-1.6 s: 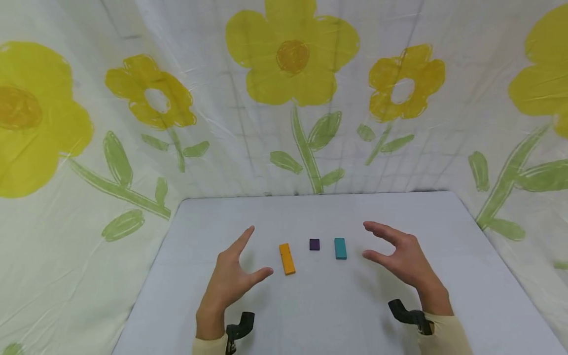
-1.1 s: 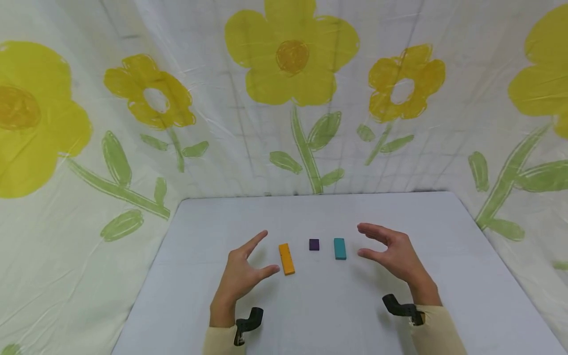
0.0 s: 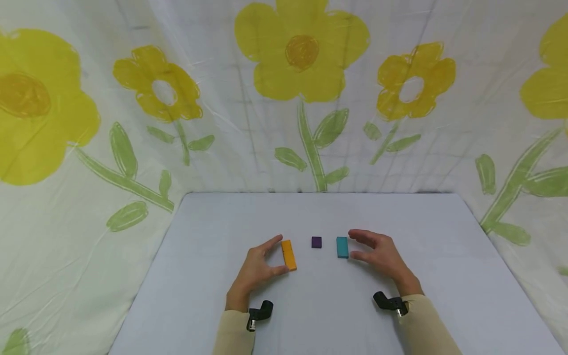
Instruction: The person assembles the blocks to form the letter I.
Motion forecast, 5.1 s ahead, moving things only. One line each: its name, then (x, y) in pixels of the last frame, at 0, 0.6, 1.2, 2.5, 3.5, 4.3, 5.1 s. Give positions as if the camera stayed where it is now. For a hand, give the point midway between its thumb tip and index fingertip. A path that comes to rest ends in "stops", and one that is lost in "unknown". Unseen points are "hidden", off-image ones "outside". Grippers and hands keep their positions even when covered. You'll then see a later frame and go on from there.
long orange block: (288, 255) (288, 255) (289, 255) (293, 256) (310, 267) stops
teal rectangular block: (343, 247) (343, 247) (342, 247) (348, 249) (340, 264) (333, 279) (319, 293)
left hand: (282, 253) (284, 255) (286, 256) (289, 256) (307, 267) stops
right hand: (346, 244) (342, 245) (341, 246) (347, 248) (339, 262) (331, 277) (317, 292)

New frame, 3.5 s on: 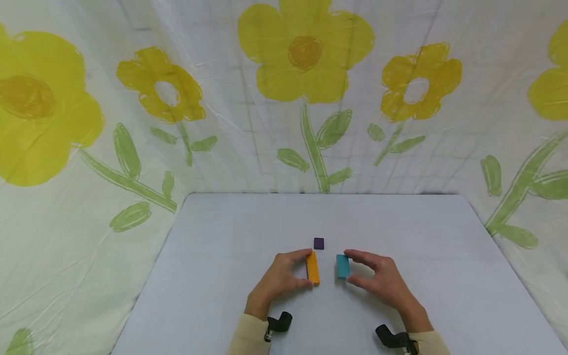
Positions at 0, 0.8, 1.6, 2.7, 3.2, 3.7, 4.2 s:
teal rectangular block: (343, 266) (335, 281) (322, 295) (318, 303) (314, 306) stops
right hand: (341, 264) (334, 278) (319, 294) (316, 301) (312, 305) stops

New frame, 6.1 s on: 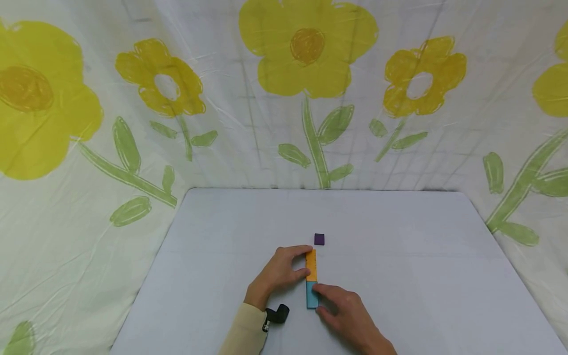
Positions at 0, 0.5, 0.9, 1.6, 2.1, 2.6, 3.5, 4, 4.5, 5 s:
right hand: (310, 299) (310, 299) (310, 299) (331, 265) (332, 243) (324, 239) (318, 238) (317, 238) (312, 237) (310, 241)

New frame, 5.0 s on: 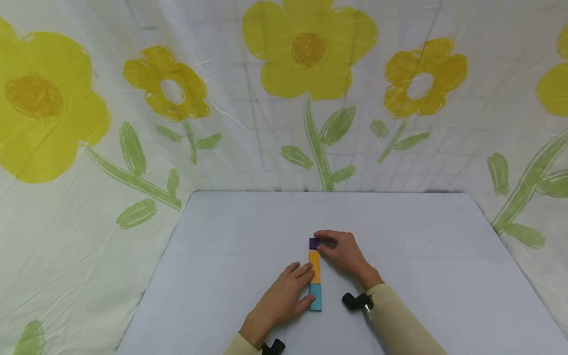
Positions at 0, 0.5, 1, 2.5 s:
right hand: (313, 242) (313, 240) (314, 240) (327, 233)

